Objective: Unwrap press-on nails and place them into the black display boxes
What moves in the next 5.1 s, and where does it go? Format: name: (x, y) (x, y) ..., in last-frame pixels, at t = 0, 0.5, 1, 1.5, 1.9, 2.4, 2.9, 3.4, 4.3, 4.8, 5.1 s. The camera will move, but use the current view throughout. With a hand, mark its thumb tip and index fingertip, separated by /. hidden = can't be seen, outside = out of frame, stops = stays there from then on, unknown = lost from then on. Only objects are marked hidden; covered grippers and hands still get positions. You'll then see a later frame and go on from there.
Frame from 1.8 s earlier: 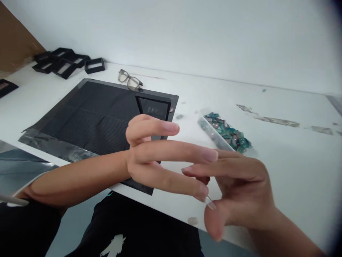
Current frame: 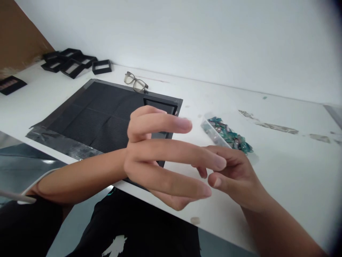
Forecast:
left hand: (197, 169)/(187, 144) (135, 135)/(137, 135) (140, 133)/(141, 135) (141, 136)/(143, 134) (142, 139)/(143, 139) (142, 139)/(144, 134) (141, 139)/(145, 136) (141, 136)/(142, 134) (143, 135)/(138, 139) (143, 133)/(137, 139) (142, 131)/(138, 131)
right hand: (206, 180)/(196, 169) (195, 174)/(189, 167) (189, 171)/(186, 164) (202, 157)/(189, 136) (216, 165)/(186, 150) (223, 170)/(186, 155) (238, 168)/(187, 155) (228, 164)/(186, 155) (247, 156)/(186, 154) (227, 150)/(186, 155) (230, 150)/(186, 154)

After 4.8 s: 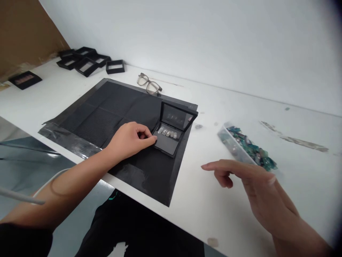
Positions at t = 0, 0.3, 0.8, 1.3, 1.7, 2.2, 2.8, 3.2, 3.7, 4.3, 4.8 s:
clear plastic tub of press-on nails: (248, 148) (248, 148) (248, 148) (248, 148) (248, 148) (248, 148) (232, 177) (229, 177) stops
pale beige press-on nail: hidden hidden hidden hidden hidden hidden hidden hidden hidden (224, 184) (232, 189)
left hand: (157, 138)/(149, 143) (156, 136)/(150, 135) (152, 140)/(155, 135) (154, 141)/(155, 135) (158, 140)/(154, 137) (152, 132)/(149, 140) (215, 215)/(202, 190) (210, 185)/(196, 179) (210, 184)/(213, 180) (215, 186)/(221, 185) (211, 184)/(226, 186)
right hand: (263, 170)/(208, 168) (269, 170)/(208, 167) (271, 175)/(208, 168) (248, 162)/(206, 166) (253, 166)/(208, 169) (278, 137)/(297, 129) (258, 147)/(255, 141) (234, 167)/(224, 165) (227, 182)/(215, 180) (217, 182)/(205, 179) (219, 177)/(215, 173)

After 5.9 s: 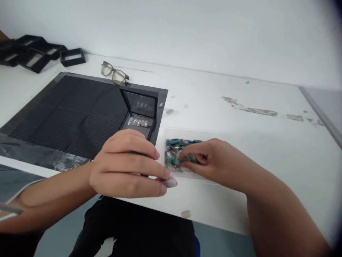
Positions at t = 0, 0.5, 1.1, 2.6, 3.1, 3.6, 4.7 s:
clear plastic tub of press-on nails: (189, 154) (189, 154) (189, 154) (189, 154) (194, 153) (211, 136) (206, 133)
pale beige press-on nail: (170, 182) (177, 181) hidden (179, 173) (177, 180) (179, 202) hidden
left hand: (160, 181)/(160, 188) (176, 180)/(177, 183) (175, 176)/(180, 173) (177, 162)/(184, 171) (178, 181)/(171, 181) (178, 195)/(156, 195) (175, 167)/(175, 164)
right hand: (185, 163)/(182, 164) (190, 156)/(181, 158) (216, 158)/(221, 161) (189, 170)/(184, 162) (193, 142)/(192, 140) (213, 123)/(217, 122) (177, 170)/(172, 161)

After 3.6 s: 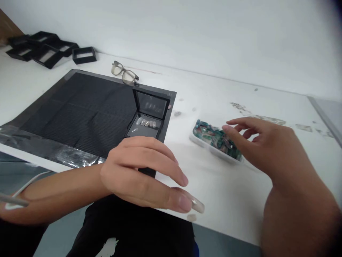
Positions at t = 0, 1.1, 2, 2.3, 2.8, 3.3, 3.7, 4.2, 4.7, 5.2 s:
black hinged display box: (149, 115) (149, 115) (149, 115) (149, 115) (155, 123) (170, 126) stops
translucent press-on nail: (135, 130) (135, 130) (135, 130) (135, 130) (141, 136) hidden hidden hidden hidden hidden
pale beige press-on nail: (197, 205) hidden (274, 215) (258, 218) (225, 220) (228, 214) (200, 154) (201, 158) (212, 166) (206, 150)
left hand: (196, 197)/(172, 197) (188, 170)/(189, 167) (128, 91)/(137, 92) (141, 94)/(135, 78) (145, 102)/(144, 94) (160, 117)/(156, 106) (168, 164)/(169, 152) (166, 151)/(169, 145) (166, 149)/(163, 145) (165, 151)/(163, 143)
right hand: (222, 128)/(226, 127) (190, 173)/(186, 164) (301, 223)/(257, 201) unknown

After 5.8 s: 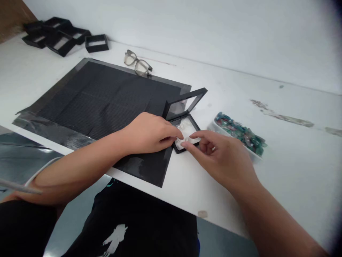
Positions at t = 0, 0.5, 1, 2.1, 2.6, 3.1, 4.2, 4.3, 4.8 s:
clear plastic tub of press-on nails: (238, 133) (238, 133) (238, 133) (238, 133) (238, 133) (238, 133) (251, 175) (245, 189) (257, 209)
left hand: (171, 135)/(179, 138) (176, 138)/(180, 137) (177, 143)/(177, 144) (181, 168)/(181, 154) (178, 154)/(178, 148) (176, 149)/(175, 143) (196, 183)/(203, 161) (196, 208)/(200, 167) (201, 231)/(187, 191)
right hand: (184, 143)/(191, 141) (191, 144)/(185, 143) (185, 137)/(192, 142) (190, 137)/(191, 138) (189, 140)/(188, 142) (308, 116)/(307, 118) (273, 155)/(273, 154) (262, 161)/(263, 166) (264, 173)/(265, 175)

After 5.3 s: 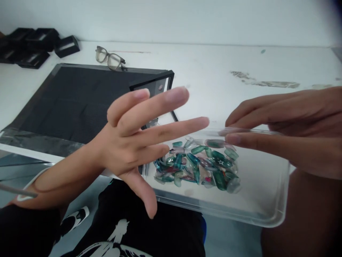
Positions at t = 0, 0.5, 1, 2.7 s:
left hand: (170, 171)/(179, 131) (164, 185)/(160, 144) (160, 186)/(156, 142) (154, 166)/(151, 171)
right hand: (228, 137)/(233, 145) (226, 137)/(232, 141) (223, 139)/(226, 140) unknown

